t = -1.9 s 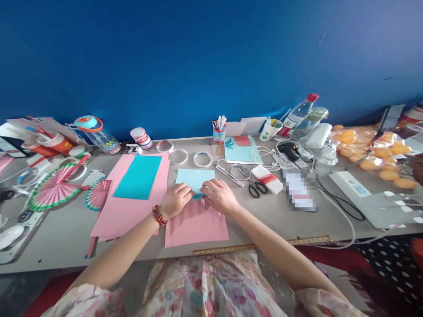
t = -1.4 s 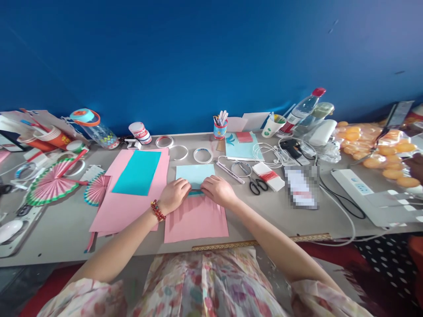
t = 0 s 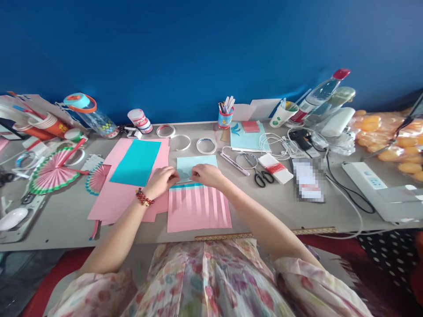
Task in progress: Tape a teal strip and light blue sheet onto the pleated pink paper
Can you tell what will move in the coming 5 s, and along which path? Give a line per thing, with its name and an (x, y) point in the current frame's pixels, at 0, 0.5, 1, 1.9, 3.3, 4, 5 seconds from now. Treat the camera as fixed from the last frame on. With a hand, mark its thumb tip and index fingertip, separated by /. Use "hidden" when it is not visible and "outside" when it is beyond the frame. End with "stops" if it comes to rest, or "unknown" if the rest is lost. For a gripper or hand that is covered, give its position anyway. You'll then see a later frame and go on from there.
left hand: (179, 177)/(177, 180) (181, 177)/(177, 179) (180, 176)/(177, 179) (181, 177)/(182, 178) (188, 180)/(192, 179) (181, 182)/(195, 179) (191, 184)/(203, 180)
right hand: (192, 177)/(195, 178) (192, 177)/(195, 177) (192, 177)/(195, 177) (193, 178)/(194, 177) (203, 177)/(204, 178) (203, 177)/(205, 177) (217, 176)/(219, 178)

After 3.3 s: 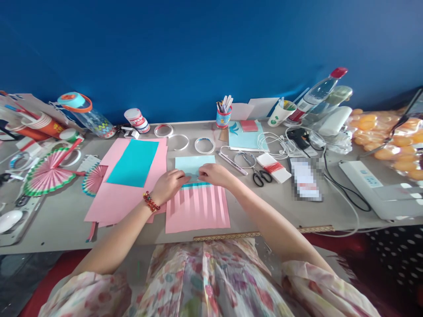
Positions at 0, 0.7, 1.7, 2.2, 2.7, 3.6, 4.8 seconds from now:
left hand: (186, 180)/(190, 179) (179, 182)/(193, 179) (189, 184)/(201, 180) (188, 184)/(201, 180) (188, 184)/(201, 180) (193, 185)/(200, 181) (175, 190)/(180, 183)
right hand: (201, 177)/(203, 178) (201, 177)/(203, 177) (215, 176)/(217, 178) (216, 177)/(217, 179) (216, 177)/(217, 179) (208, 192)/(206, 178) (218, 192)/(215, 180)

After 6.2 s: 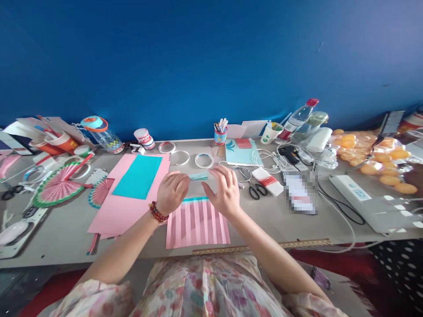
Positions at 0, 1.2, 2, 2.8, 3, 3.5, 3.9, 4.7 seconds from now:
left hand: (187, 184)/(192, 182) (190, 192)/(191, 194) (184, 188)/(181, 192) (184, 188)/(179, 191) (184, 189)/(179, 191) (183, 189)/(180, 192) (183, 189)/(179, 192) (183, 193)/(188, 195)
right hand: (205, 182)/(205, 174) (202, 193)/(203, 193) (194, 188)/(194, 189) (192, 189)/(194, 189) (192, 189)/(194, 189) (192, 189)/(194, 189) (192, 189)/(193, 188) (198, 189)/(197, 189)

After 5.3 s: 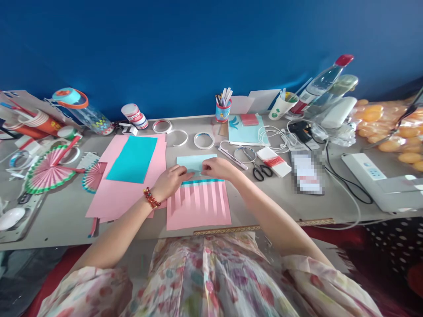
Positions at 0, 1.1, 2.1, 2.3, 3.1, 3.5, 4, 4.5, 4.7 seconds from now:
left hand: (186, 176)/(193, 175) (191, 177)/(196, 176) (191, 178)/(206, 175) (192, 178)/(206, 174) (197, 181)/(205, 172) (199, 186)/(206, 175) (201, 187)/(206, 176) (196, 187)/(200, 175) (184, 189)/(187, 175)
right hand: (204, 172)/(206, 173) (213, 171)/(216, 172) (215, 171)/(218, 172) (215, 172)/(217, 173) (216, 172)/(218, 173) (219, 172)/(223, 172) (220, 186)/(216, 175) (214, 188)/(210, 174) (215, 188)/(211, 174)

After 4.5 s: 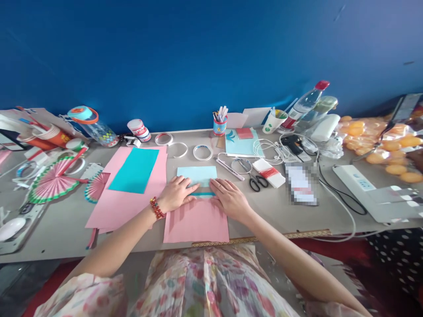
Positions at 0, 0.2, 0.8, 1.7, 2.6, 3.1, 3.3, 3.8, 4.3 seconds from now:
light blue paper sheet: (197, 178) (197, 177) (195, 178) (196, 181) (197, 175) (196, 177) (197, 177) (203, 179) (187, 170)
left hand: (195, 197)/(198, 185) (183, 199)/(186, 186) (174, 196)/(180, 189) (182, 185)/(181, 180) (203, 183)/(205, 184) (203, 182)/(206, 181) (204, 183)/(209, 181) (184, 179)/(190, 178) (194, 186)/(199, 185)
right hand: (212, 198)/(208, 184) (212, 199)/(208, 184) (217, 199)/(212, 185) (219, 197)/(214, 183) (251, 173)/(248, 174) (222, 179)/(223, 173) (218, 176)/(219, 166) (233, 170)/(232, 151) (259, 178)/(260, 176)

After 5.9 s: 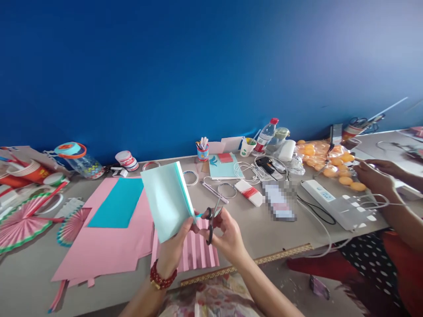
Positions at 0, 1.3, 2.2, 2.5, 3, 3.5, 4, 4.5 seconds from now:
light blue paper sheet: (167, 200) hidden (146, 209) (148, 213) stops
black-handled scissors: (212, 218) (196, 233) (197, 227) (199, 226) (200, 224) stops
right hand: (202, 230)/(209, 219) (209, 242)/(209, 233) (210, 235)/(210, 230) (211, 234)/(212, 229) stops

